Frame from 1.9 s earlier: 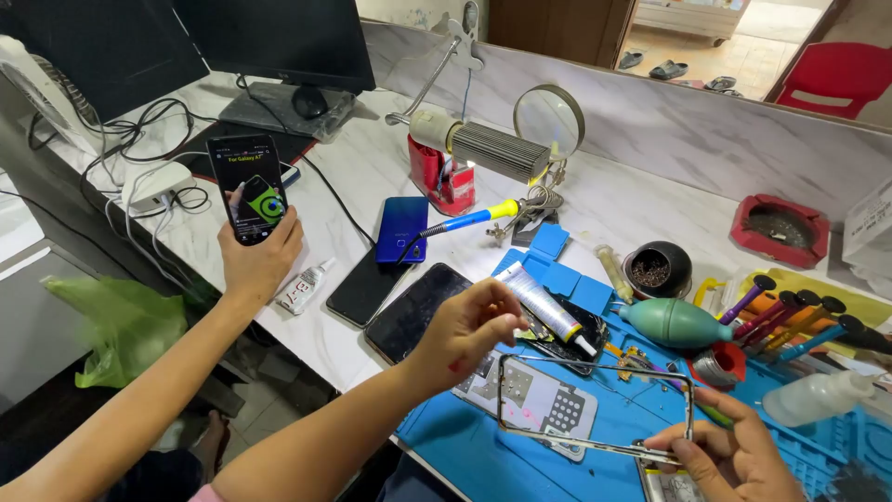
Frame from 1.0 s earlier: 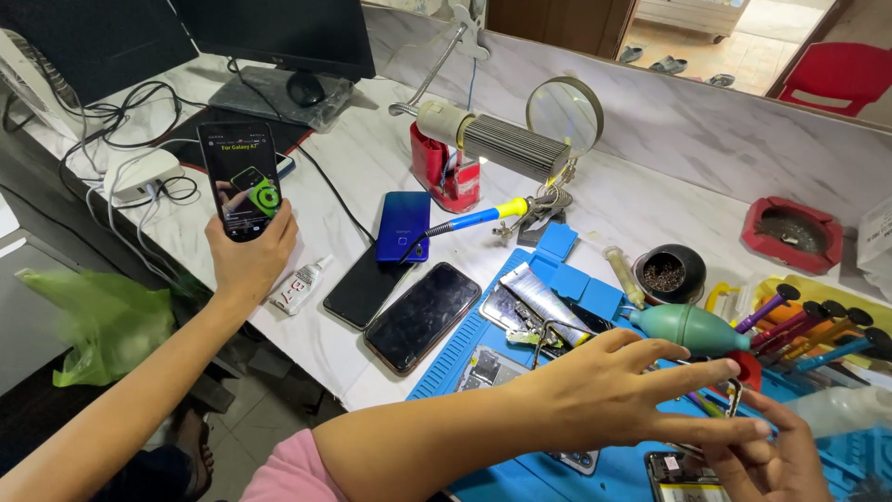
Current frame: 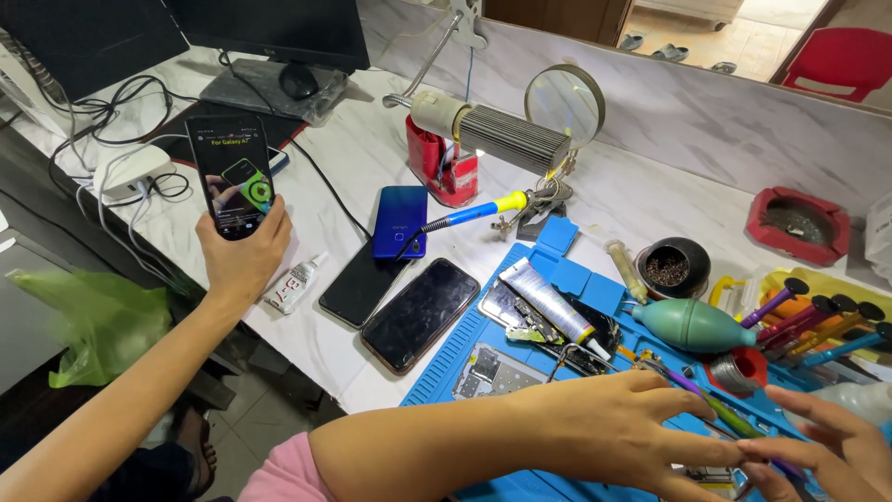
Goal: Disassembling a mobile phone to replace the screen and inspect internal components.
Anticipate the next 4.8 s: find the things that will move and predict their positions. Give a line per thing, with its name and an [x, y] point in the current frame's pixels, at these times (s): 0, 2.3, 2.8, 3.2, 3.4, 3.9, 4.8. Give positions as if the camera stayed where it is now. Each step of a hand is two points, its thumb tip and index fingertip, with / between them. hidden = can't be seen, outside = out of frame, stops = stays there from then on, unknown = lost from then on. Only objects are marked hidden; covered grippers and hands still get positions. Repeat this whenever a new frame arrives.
silver phone frame: [648, 411] [654, 405] [674, 386] [664, 382] [661, 382] [679, 381] [680, 401]
small thin pry blade: hidden hidden hidden [770, 432] [769, 430] [780, 434] [800, 445]
left hand: [690, 446]/[730, 494] [678, 396]/[773, 482] [706, 408]/[780, 441] [684, 387]/[792, 427] [672, 385]/[786, 422] [728, 408]/[807, 437] [688, 465]/[777, 404]
right hand: [757, 460]/[738, 440] [847, 467]/[835, 435] [802, 434]/[814, 443] [790, 434]/[776, 433] [790, 433]/[777, 429] [787, 443]/[795, 435] [821, 450]/[833, 444]

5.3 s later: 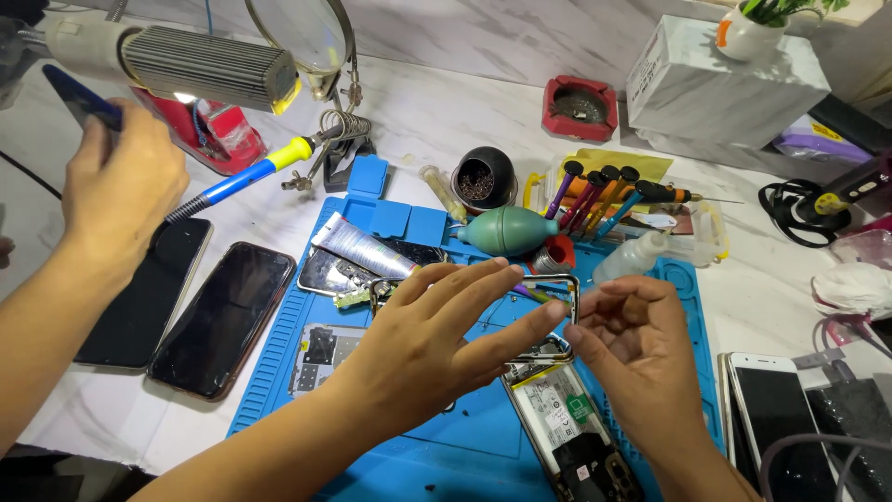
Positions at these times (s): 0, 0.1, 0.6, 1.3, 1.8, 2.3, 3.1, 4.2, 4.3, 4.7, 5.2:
silver phone frame: [479, 318] [482, 315] [517, 301] [495, 282] [506, 285] [506, 279] [525, 298] [550, 328] [554, 331] [560, 345] [547, 343]
small thin pry blade: [574, 318] [580, 315] [602, 305] [623, 281] [557, 314] [568, 308] [557, 302] hidden hidden hidden hidden
left hand: [506, 328]/[554, 311] [486, 310]/[560, 318] [514, 317]/[551, 305] [480, 308]/[491, 279] [484, 306]/[496, 281] [482, 304]/[492, 279] [501, 327]/[514, 304] [529, 364]/[545, 343] [530, 368]/[546, 347] [538, 384]/[552, 358] [526, 368]/[542, 346]
right hand: [574, 331]/[603, 291] [579, 327]/[613, 292] [604, 314]/[650, 282] [626, 298]/[638, 276] [568, 315]/[575, 302] [570, 322]/[573, 294] [558, 314]/[569, 302] [572, 316]/[597, 305] [575, 317]/[602, 308] [580, 317]/[637, 270] [583, 318]/[583, 311]

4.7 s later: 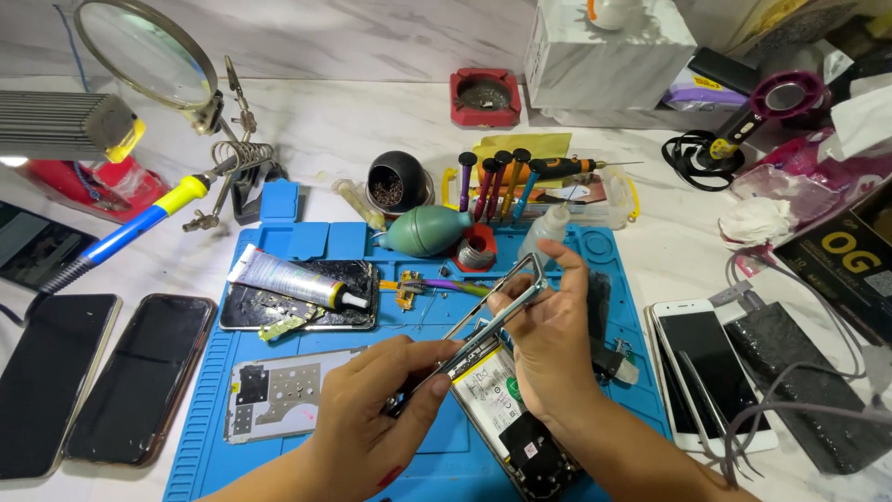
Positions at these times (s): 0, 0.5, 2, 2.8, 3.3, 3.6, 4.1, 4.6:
silver phone frame: [471, 335] [455, 336] [439, 322] [443, 338] [368, 326] [342, 359] [332, 363] [303, 376]
black plastic strip: [605, 358] [605, 358] [605, 358] [605, 358] [605, 358] [605, 358] [605, 358] [579, 339]
left hand: [442, 379]/[455, 350] [426, 366]/[442, 341] [391, 347]/[409, 323] [391, 305]/[412, 301] [344, 286]/[361, 278] [334, 313]/[340, 318] [326, 317]/[318, 334] [284, 324]/[310, 325]
right hand: [493, 302]/[542, 246] [496, 303]/[495, 297] [504, 295]/[503, 276] [470, 344]/[496, 308] [478, 335]/[491, 308] [559, 304]/[556, 288] [562, 314]/[557, 290] [572, 371]/[575, 317]

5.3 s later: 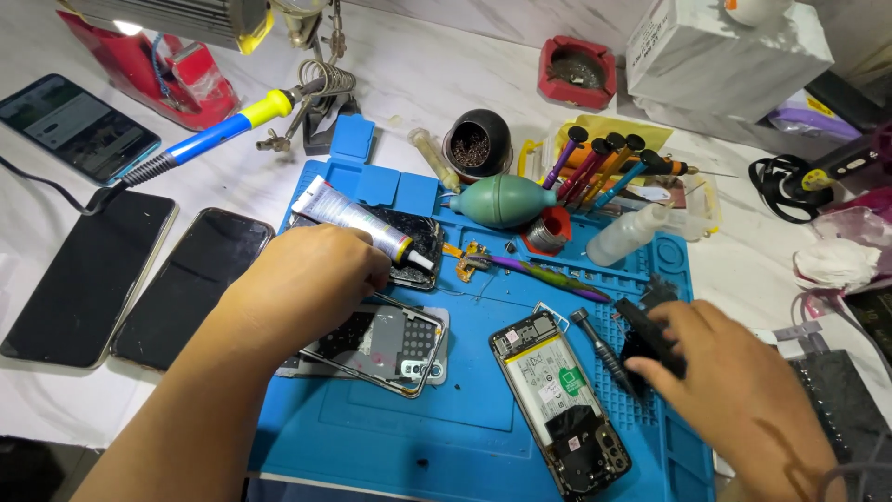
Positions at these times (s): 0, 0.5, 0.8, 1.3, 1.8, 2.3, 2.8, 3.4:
opened phone with black screen and exposed battery: [557, 404] [552, 398] [568, 406] [577, 409] [569, 420] [576, 356] [575, 363] [617, 351]
left hand: [346, 288]/[371, 290] [382, 294]/[381, 282] [406, 299]/[407, 290] [528, 367]/[554, 365] [528, 385]/[547, 380] [537, 380]/[556, 355] [534, 383]/[563, 368] [554, 382]/[538, 363]
right hand: [633, 364]/[652, 325] [542, 465]/[579, 397] [574, 470]/[606, 396] [598, 460]/[606, 392] [625, 446]/[625, 375] [663, 431]/[625, 382] [655, 456]/[620, 379] [596, 392]/[621, 359]

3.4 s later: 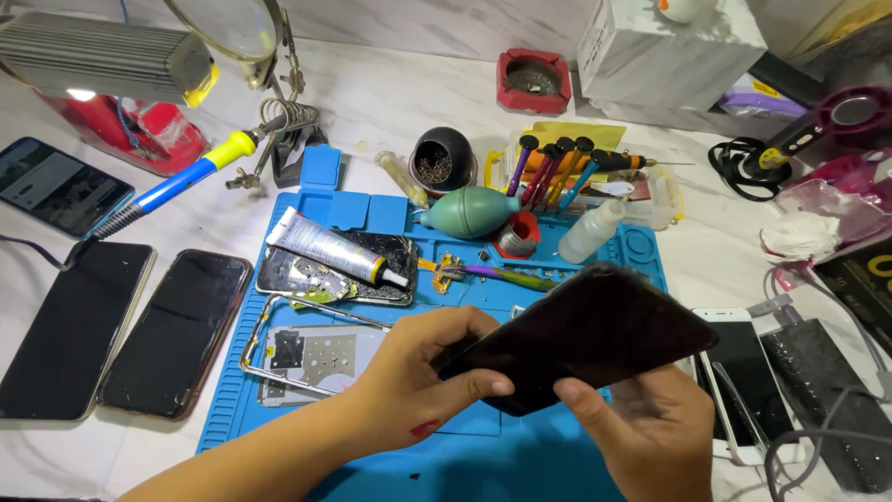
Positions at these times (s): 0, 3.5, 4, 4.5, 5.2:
silver phone frame: [332, 354] [271, 335] [295, 388] [328, 362] [323, 367]
opened phone with black screen and exposed battery: [574, 342] hidden hidden [790, 368] [852, 414]
left hand: [511, 378]/[498, 362] [270, 397]/[277, 281] [298, 436]/[327, 340] [338, 424]/[379, 332] [576, 350]/[617, 338]

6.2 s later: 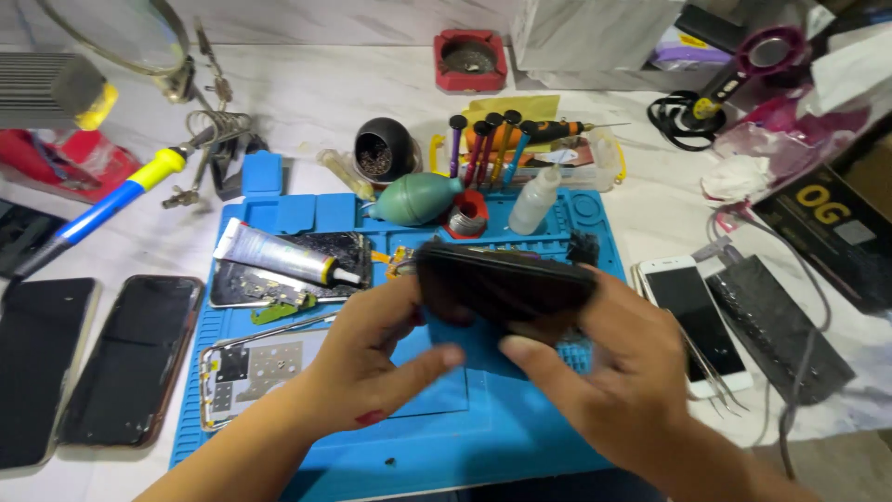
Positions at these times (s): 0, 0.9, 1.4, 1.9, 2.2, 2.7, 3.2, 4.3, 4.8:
silver phone frame: [288, 370] [288, 370] [288, 370] [288, 370] [288, 370] [288, 370] [308, 365] [326, 362] [326, 358]
opened phone with black screen and exposed battery: [502, 310] [392, 285] [437, 312] [444, 281] [446, 299] [232, 222] [213, 226] [229, 208] [222, 204]
left hand: [451, 361]/[459, 294] [379, 230]/[414, 234] [449, 294]/[455, 259] [430, 283]/[422, 227] [437, 290]/[442, 250] [176, 204]/[259, 164] [149, 200]/[230, 165] [143, 196]/[261, 150] [143, 191]/[249, 148]
right hand: [521, 346]/[532, 319] [476, 265]/[471, 254] [474, 301]/[471, 302] [489, 266]/[479, 248] [496, 263]/[482, 239] [405, 361]/[387, 325] [379, 378]/[367, 362] [393, 384]/[384, 330] [389, 379]/[382, 330]

